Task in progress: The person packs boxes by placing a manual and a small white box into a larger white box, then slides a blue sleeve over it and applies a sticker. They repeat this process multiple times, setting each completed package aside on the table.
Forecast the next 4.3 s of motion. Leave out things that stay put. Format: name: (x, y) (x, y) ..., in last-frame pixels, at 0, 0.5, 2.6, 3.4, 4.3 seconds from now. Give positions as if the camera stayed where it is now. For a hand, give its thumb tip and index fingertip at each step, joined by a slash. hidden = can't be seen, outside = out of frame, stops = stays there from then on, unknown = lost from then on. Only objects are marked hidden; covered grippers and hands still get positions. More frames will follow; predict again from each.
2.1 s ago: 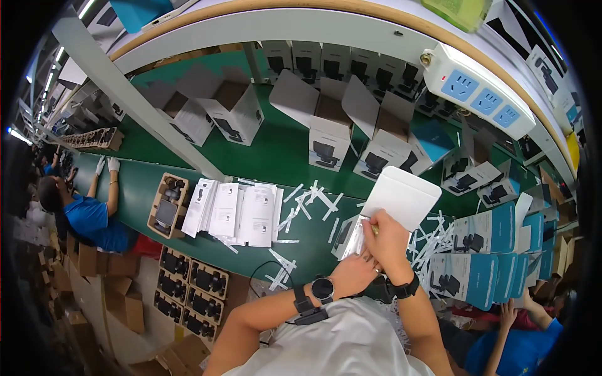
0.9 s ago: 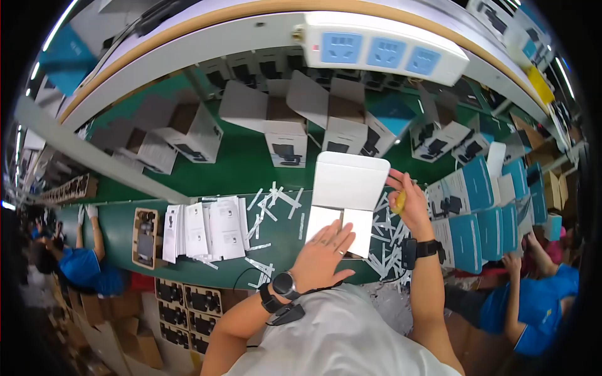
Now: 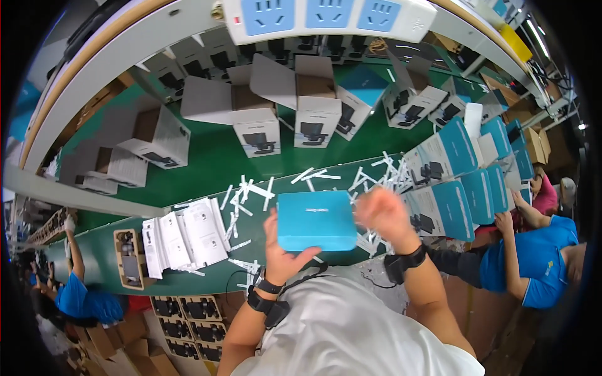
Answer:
white product box with teal lid: (316, 222) (319, 210) (199, 113) (285, 100) (285, 100)
white product box with teal lid: (316, 110) (316, 110) (350, 156) (331, 198) (341, 200)
white instruction manual: (204, 232) (204, 232) hidden (206, 224) (251, 240)
small yellow hand tool: (347, 232) (365, 234) hidden (386, 227) hidden
left hand: (321, 251)/(312, 234) (310, 241)/(300, 216) (214, 120)/(196, 114) (213, 232)/(207, 230) (237, 261)/(225, 216)
right hand: (353, 233)/(355, 218) (347, 234)/(351, 213) (357, 157)/(360, 158) (375, 227)/(376, 215) (297, 267)/(284, 243)

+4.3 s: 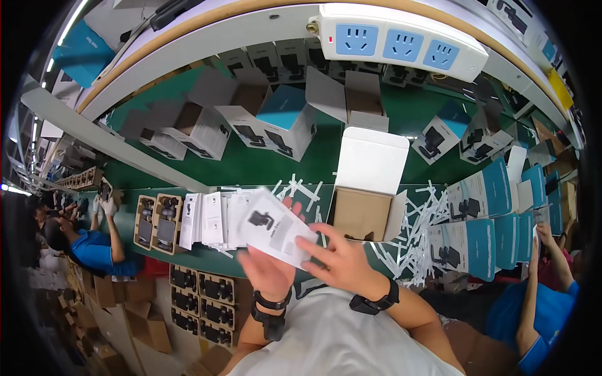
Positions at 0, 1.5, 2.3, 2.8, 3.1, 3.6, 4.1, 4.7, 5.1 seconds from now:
white product box with teal lid: (363, 212) (358, 213) (358, 215) (359, 216) (360, 217) (361, 218) (357, 220) (348, 218) (344, 215)
small yellow hand tool: hidden (403, 216) (369, 203) (371, 199) hidden hidden hidden hidden hidden
white tape backing strip: hidden hidden (356, 196) (356, 208) (432, 193) (420, 182) hidden hidden hidden
left hand: (257, 240)/(258, 203) (362, 246)/(372, 217) (365, 247)/(368, 225) (362, 249)/(366, 229) (362, 249)/(374, 222) (363, 251)/(376, 223) (357, 246)/(360, 227) (343, 247)/(342, 235) (340, 236)/(334, 218)
right hand: (309, 264)/(303, 238) (397, 213)/(401, 208) (359, 202)/(364, 199) (360, 194)/(365, 189) (400, 173)/(402, 173) (418, 183)/(422, 179) (387, 249)/(376, 236) (344, 229)/(346, 224) (399, 227)/(401, 219)

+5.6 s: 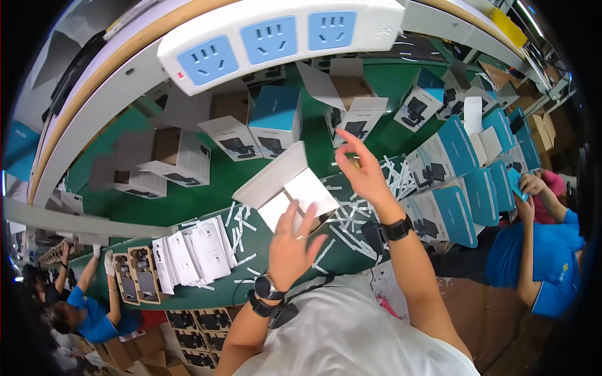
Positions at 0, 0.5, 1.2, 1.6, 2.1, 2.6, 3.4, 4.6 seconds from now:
white product box with teal lid: (295, 201) (288, 221) (284, 225) (284, 226) (294, 218) (298, 212) hidden (353, 118)
white product box with teal lid: (356, 109) (356, 109) (356, 109) (356, 109) (356, 109) (356, 109) (381, 186) (376, 224)
white instruction manual: (210, 249) (210, 249) (210, 249) (210, 249) (210, 249) (210, 249) (210, 249) (191, 240)
small yellow hand tool: (355, 162) (352, 231) hidden hidden hidden (352, 194) (390, 222) hidden
left hand: (318, 236)/(312, 210) (299, 254)/(284, 228) (277, 259)/(275, 242) (275, 259)/(276, 246) (301, 248)/(289, 207) (304, 246)/(293, 196) (353, 132)/(342, 102) (188, 242)/(175, 237)
right hand: (340, 156)/(337, 132) (328, 237)/(326, 213) (323, 246)/(320, 233) (322, 245)/(312, 238) (311, 246)/(300, 212) (337, 193)/(337, 162) (372, 216)/(382, 219) (397, 232)/(405, 225)

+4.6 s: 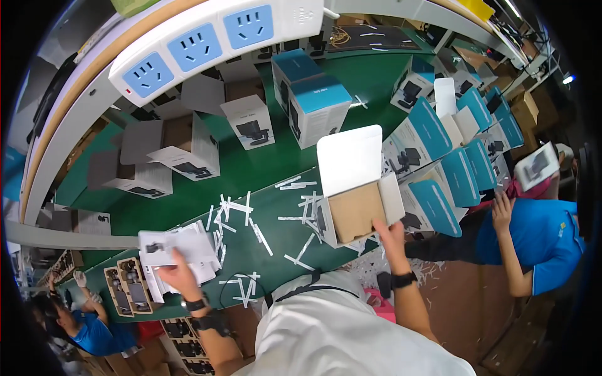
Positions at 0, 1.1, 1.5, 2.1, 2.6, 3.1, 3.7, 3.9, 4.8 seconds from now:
white product box with teal lid: (356, 211) (287, 222) (287, 220) (286, 223) (289, 225) (290, 223) (286, 232) (281, 233) (277, 232)
small yellow hand tool: hidden hidden (335, 205) (308, 211) (282, 216) (277, 212) (296, 231) (282, 240) (325, 246)
white tape backing strip: hidden hidden hidden hidden (274, 231) (266, 235) (274, 234) (258, 241) hidden
left hand: (172, 249)/(159, 245) (259, 248)/(238, 229) (300, 250)/(303, 223) (296, 252)/(300, 225) (296, 248)/(298, 231) (296, 253)/(298, 235) (293, 265)/(286, 240) (285, 263)/(278, 243) (281, 262)/(282, 250)
right hand: (378, 218)/(386, 210) (342, 221)/(332, 208) (324, 206)/(326, 200) (325, 206)/(327, 204) (271, 217)/(276, 207) (262, 208)/(270, 206) (288, 238)/(293, 231) (271, 248)/(278, 239) (307, 253)/(303, 231)

